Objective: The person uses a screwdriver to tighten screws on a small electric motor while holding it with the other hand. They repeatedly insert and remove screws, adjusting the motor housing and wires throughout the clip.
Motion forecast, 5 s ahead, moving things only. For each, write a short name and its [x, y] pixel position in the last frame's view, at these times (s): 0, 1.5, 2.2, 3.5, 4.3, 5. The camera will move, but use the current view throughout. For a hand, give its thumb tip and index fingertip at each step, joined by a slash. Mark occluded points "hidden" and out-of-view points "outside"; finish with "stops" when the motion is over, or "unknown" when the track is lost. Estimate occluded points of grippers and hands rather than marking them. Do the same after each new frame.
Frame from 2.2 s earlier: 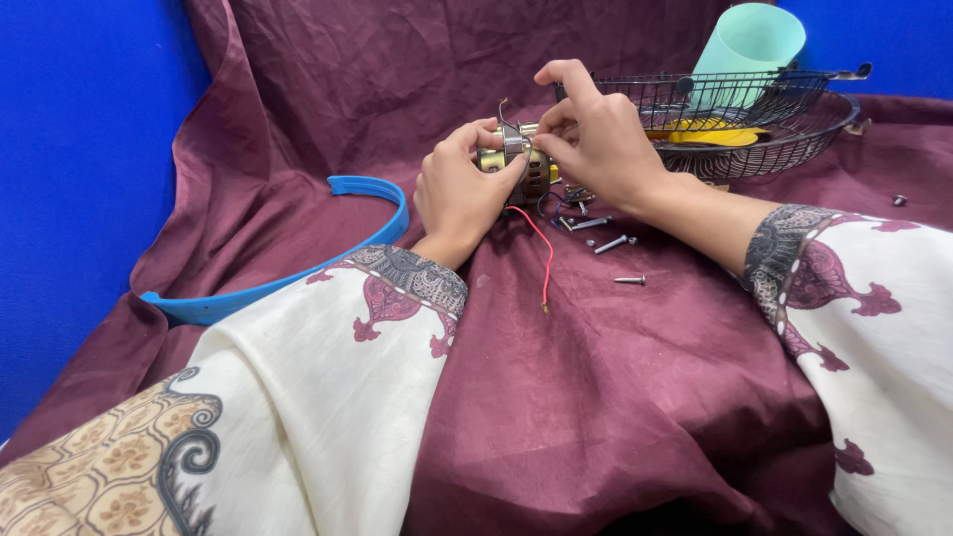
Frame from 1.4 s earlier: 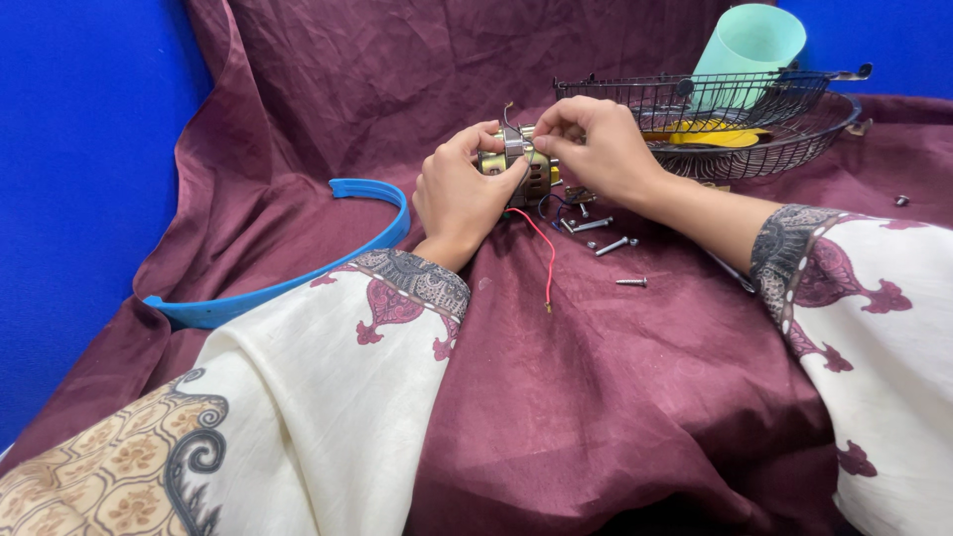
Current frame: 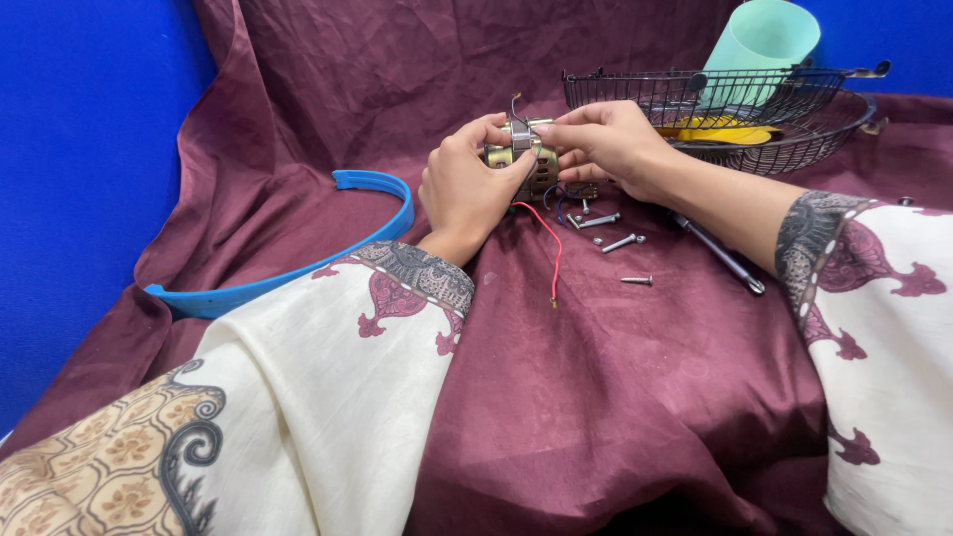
small brass-colored electric motor: [523, 159] [517, 160] [483, 170] [471, 116] [487, 155] [489, 159]
black-handled screwdriver: [681, 222] [681, 222] [681, 213] [561, 220] [582, 61] [618, 132]
left hand: [532, 151]/[509, 136] [474, 168]/[545, 122] [465, 166]/[463, 149] [482, 109]/[407, 108] [515, 169]/[451, 122] [523, 178]/[470, 126]
right hand: [545, 129]/[549, 134] [513, 190]/[541, 130] [630, 202]/[659, 174] [487, 257]/[454, 248] outside/[635, 36] [700, 71]/[671, 101]

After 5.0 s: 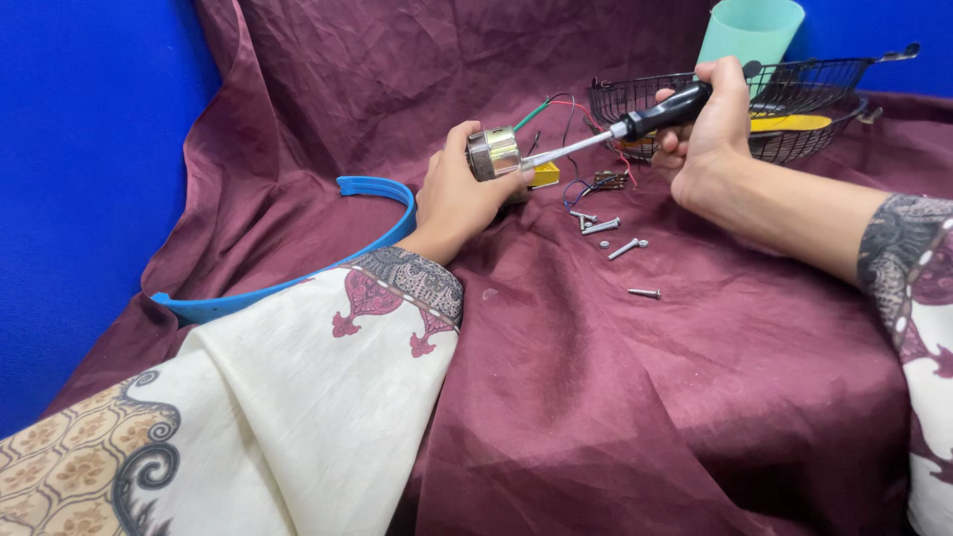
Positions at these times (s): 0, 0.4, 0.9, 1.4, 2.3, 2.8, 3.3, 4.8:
black-handled screwdriver: [625, 128] [629, 123] [617, 129] [615, 127] [613, 127] [606, 110] [607, 96] [603, 97]
left hand: [529, 178]/[475, 127] [527, 183]/[487, 131] [525, 183]/[486, 128] [473, 149]/[465, 135] [464, 155]/[463, 152] stops
right hand: [708, 65]/[678, 96] [708, 78]/[687, 113] [690, 79]/[673, 113] [686, 78]/[669, 114] [694, 76]/[670, 114] [702, 50]/[680, 90] [710, 31]/[691, 58] [705, 4]/[685, 31]

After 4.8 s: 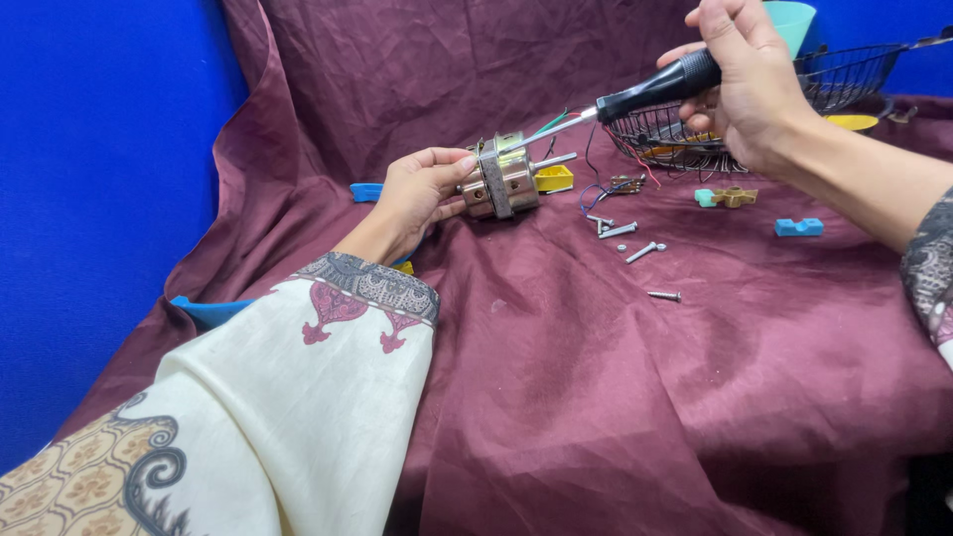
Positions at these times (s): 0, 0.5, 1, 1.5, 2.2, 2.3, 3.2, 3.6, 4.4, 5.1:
right hand: [717, 12]/[696, 39] [706, 49]/[681, 64] [737, 40]/[693, 47] [729, 40]/[702, 34] [726, 24]/[707, 19] [733, 21]/[705, 21] [713, 32]/[717, 36] [699, 42]/[703, 33] [697, 33]/[693, 38] [703, 33]/[700, 44]

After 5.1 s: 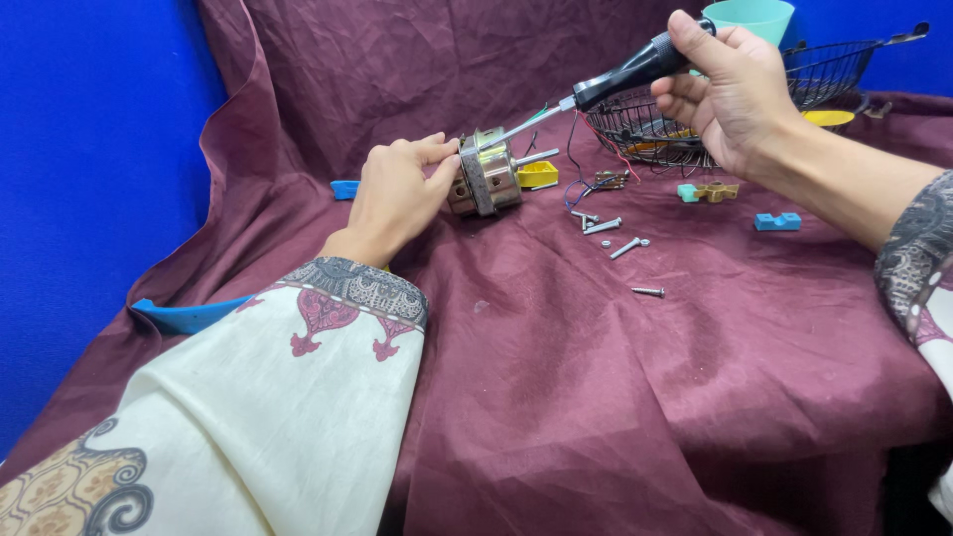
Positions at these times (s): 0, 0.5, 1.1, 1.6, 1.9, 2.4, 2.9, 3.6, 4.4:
left hand: [454, 157]/[454, 135] [452, 156]/[455, 138] [455, 161]/[457, 142] [445, 158]/[445, 142] [453, 178]/[447, 141] [454, 176]/[450, 133] [449, 184]/[414, 115] [449, 184]/[433, 128] [446, 191]/[435, 130]
right hand: [686, 23]/[683, 35] [695, 19]/[684, 28] [690, 20]/[677, 34] [682, 26]/[662, 52] [683, 32]/[671, 40] [668, 39]/[659, 64] [685, 27]/[657, 54] [676, 50]/[664, 50] [681, 52]/[652, 45]

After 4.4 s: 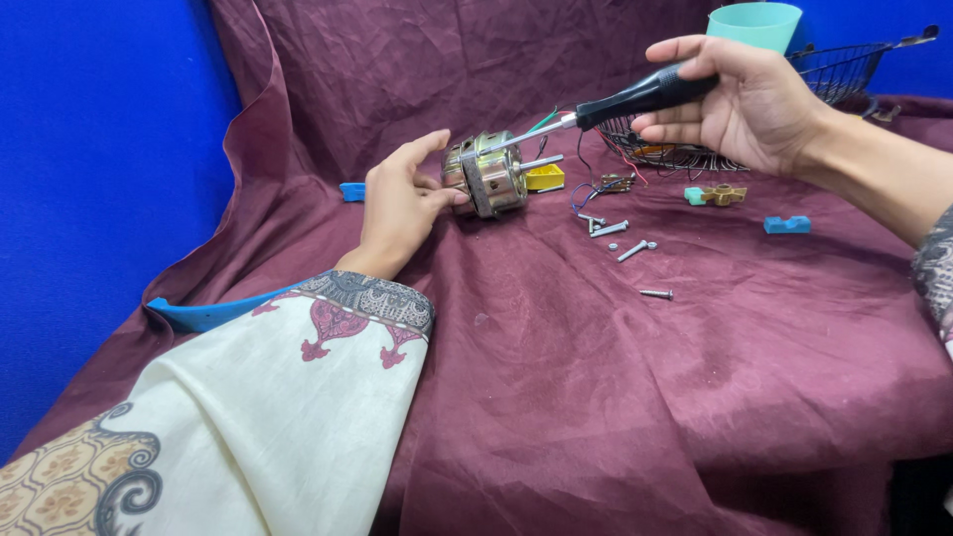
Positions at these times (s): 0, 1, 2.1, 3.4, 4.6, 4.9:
black-handled screwdriver: [596, 112] [589, 115] [592, 121] [593, 116] [583, 127] [581, 148]
left hand: [453, 198]/[443, 138] [454, 198]/[458, 148] [456, 198]/[458, 145] [456, 198]/[458, 145] [514, 184]/[448, 165] [508, 191]/[451, 169]
right hand: [688, 61]/[659, 53] [671, 66]/[662, 62] [691, 48]/[658, 79] [684, 63]/[651, 98] [637, 134]/[639, 97] [627, 164]/[622, 125]

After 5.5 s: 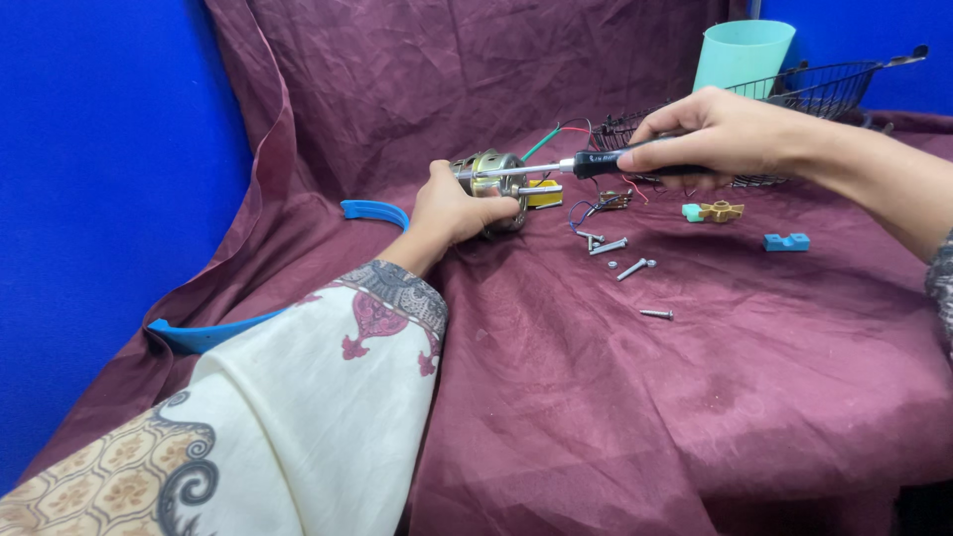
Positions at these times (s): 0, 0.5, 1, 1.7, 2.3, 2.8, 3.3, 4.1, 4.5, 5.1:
small brass-colored electric motor: [488, 191] [492, 194] [500, 182] [528, 177] [546, 205] [540, 206] stops
black-handled screwdriver: [590, 164] [625, 181] [641, 211] [650, 219] stops
long silver bolt: [608, 247] [608, 247] [608, 247] [612, 246] [574, 161] [561, 176] [554, 178] hidden hidden hidden
small silver nut: hidden hidden hidden hidden hidden hidden hidden [588, 227] [590, 229] [573, 142]
left hand: [514, 207]/[449, 174] [527, 188]/[446, 157] [529, 188]/[452, 162] [575, 202]/[488, 144] [570, 258]/[520, 171] [569, 255]/[511, 176] [566, 214]/[514, 184] [519, 204]/[513, 179] [518, 189]/[508, 177] [569, 177]/[556, 148]
right hand: [626, 172]/[627, 178] [630, 205]/[660, 209] [640, 234]/[650, 206] [619, 248]/[615, 239] [602, 158]/[600, 145] [591, 175]/[582, 162] [575, 174]/[568, 153] [600, 233]/[602, 221] [599, 238]/[597, 227] [587, 138]/[579, 153]

